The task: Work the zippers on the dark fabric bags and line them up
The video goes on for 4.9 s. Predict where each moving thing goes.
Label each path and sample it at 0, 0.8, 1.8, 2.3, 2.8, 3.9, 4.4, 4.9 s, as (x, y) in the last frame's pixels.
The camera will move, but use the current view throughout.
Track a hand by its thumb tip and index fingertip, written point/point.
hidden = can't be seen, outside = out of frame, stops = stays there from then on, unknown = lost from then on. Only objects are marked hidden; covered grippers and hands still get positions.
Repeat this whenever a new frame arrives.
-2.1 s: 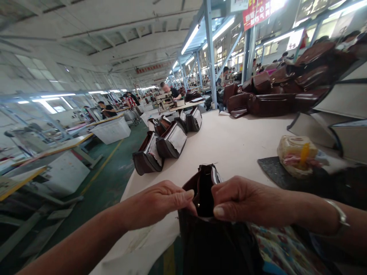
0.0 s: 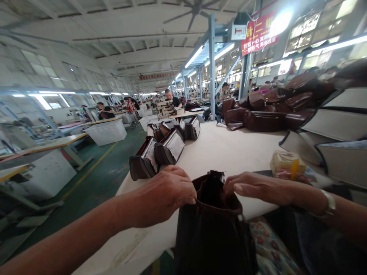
dark fabric bag with gray panel: (212, 225) (210, 187) (225, 210) (227, 223) (225, 224) (227, 232) (225, 239) (233, 229)
left hand: (188, 195)/(190, 210) (233, 181)/(231, 165) (235, 215)/(234, 213) (239, 232)/(240, 232) (235, 232)/(244, 239) (242, 249)/(243, 255) outside/(236, 243) (246, 243)/(230, 249)
right hand: (234, 195)/(228, 206) (223, 178)/(223, 184) (240, 205)/(246, 209) (247, 232)/(248, 229) (253, 230)/(250, 231) (256, 232)/(256, 241) (252, 248)/(257, 256) (274, 269)/(251, 223)

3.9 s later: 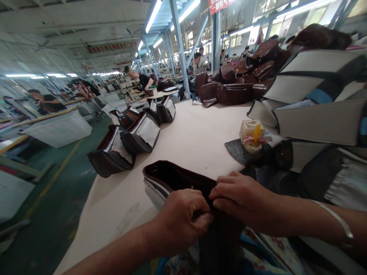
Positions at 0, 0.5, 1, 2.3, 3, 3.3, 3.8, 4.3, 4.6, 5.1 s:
dark fabric bag with gray panel: (192, 210) (191, 217) (193, 210) (190, 223) (191, 224) (192, 224) (191, 222) (194, 227) (195, 227) (203, 212)
left hand: (207, 220)/(207, 225) (209, 259)/(201, 218) (203, 221)/(187, 232) (188, 230)/(189, 232) (189, 233)/(187, 233) (184, 234)/(186, 234) (182, 228)/(185, 233) (184, 232)/(185, 242) (197, 227)/(190, 242) (190, 226)/(186, 239)
right hand: (217, 203)/(218, 210) (215, 216)/(219, 222) (228, 235)/(212, 197) (197, 235)/(201, 218) (198, 239)/(200, 220) (197, 232)/(198, 223) (203, 221)/(202, 223) (208, 219)/(198, 231) (210, 227)/(199, 230) (206, 202)/(209, 208)

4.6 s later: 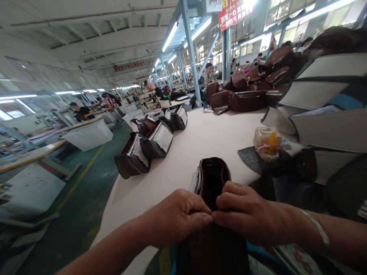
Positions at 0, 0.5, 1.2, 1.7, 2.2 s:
dark fabric bag with gray panel: (212, 222) (219, 209) (211, 216) stops
left hand: (214, 221)/(207, 234) (208, 220)/(204, 231) (208, 220)/(202, 229) (201, 224)/(201, 228) (191, 223)/(192, 226)
right hand: (225, 222)/(215, 224) (221, 199)/(225, 206) (216, 221)/(231, 223) (217, 229)/(231, 226) (210, 224)/(225, 222)

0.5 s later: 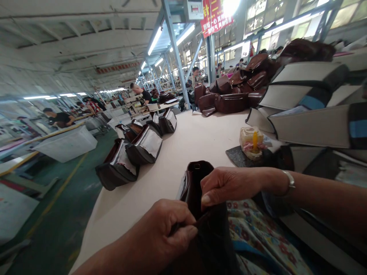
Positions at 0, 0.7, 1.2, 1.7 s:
dark fabric bag with gray panel: (204, 218) (195, 227) stops
left hand: (192, 232)/(189, 244) (193, 231)/(187, 242) (185, 237)/(185, 241) (175, 237)/(176, 241)
right hand: (205, 207)/(210, 214) (199, 232)/(215, 232) (200, 240)/(215, 234) (194, 236)/(209, 231)

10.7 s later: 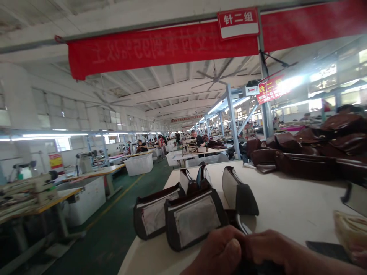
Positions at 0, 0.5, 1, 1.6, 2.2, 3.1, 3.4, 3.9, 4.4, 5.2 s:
dark fabric bag with gray panel: (244, 248) (240, 257) (242, 265) (240, 261) (240, 263) (242, 262) (243, 265) (244, 267) (252, 263) (227, 264)
left hand: (239, 242)/(251, 252) (238, 253)/(228, 253) (241, 246)/(235, 252) (235, 240)/(233, 246) (233, 240)/(234, 247) (233, 235)/(230, 245) (229, 235)/(230, 247) (246, 238)/(227, 249) (236, 241)/(234, 247) (208, 230)/(212, 237)

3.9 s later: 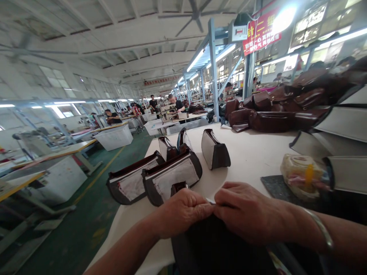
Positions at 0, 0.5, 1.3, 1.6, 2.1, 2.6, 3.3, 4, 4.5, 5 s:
dark fabric bag with gray panel: (215, 237) (224, 235) (197, 240) (196, 242) (198, 242) (197, 240) (196, 236) (197, 237) (202, 249) (202, 245)
left hand: (219, 210)/(198, 222) (208, 213)/(206, 223) (176, 209)/(182, 213) (189, 215)/(186, 222) (192, 218)/(183, 224) (187, 216)/(182, 222) (182, 211)/(180, 224) (189, 203)/(176, 224) (195, 230)/(180, 246) (183, 210)/(185, 234)
right hand: (223, 217)/(226, 225) (223, 210)/(226, 210) (197, 221)/(198, 210) (195, 224)/(196, 212) (193, 220)/(194, 213) (193, 217)/(191, 212) (192, 214)/(191, 207) (201, 214)/(200, 223) (199, 210)/(202, 219) (197, 224)/(211, 227)

